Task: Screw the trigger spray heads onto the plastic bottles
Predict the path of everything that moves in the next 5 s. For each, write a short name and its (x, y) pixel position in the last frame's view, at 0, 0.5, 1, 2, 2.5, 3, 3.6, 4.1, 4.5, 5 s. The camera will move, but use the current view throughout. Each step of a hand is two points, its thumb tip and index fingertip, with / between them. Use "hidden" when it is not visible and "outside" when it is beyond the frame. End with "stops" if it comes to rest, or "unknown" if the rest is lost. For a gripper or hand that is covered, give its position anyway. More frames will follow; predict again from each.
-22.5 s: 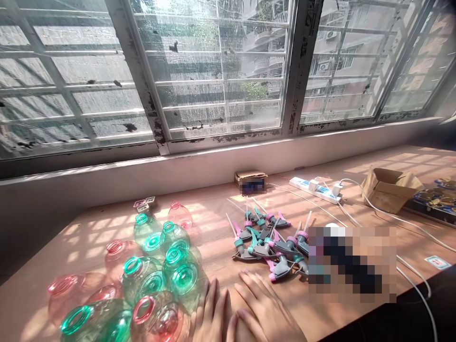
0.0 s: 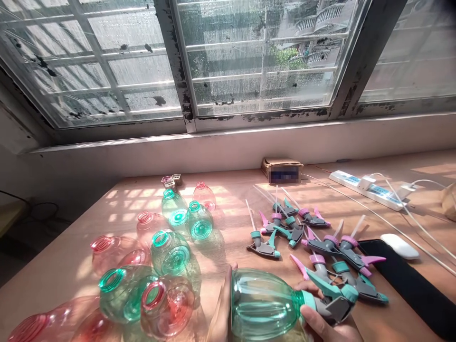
green transparent plastic bottle: hidden (263, 306) (261, 310) (262, 306) (259, 306) (261, 303) (262, 299) (261, 295) (261, 297) (261, 293)

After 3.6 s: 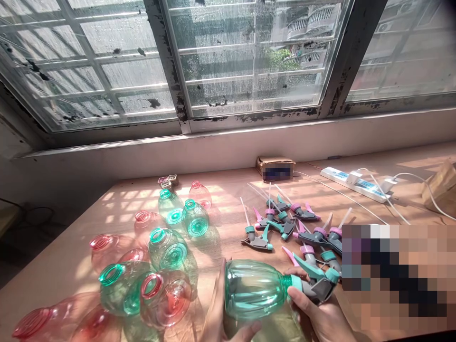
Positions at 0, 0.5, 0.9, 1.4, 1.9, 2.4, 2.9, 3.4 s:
left hand: (251, 317)/(224, 263) (249, 312)/(223, 263) (248, 313)/(224, 262) (243, 304)/(223, 262) (246, 310)/(223, 262) stops

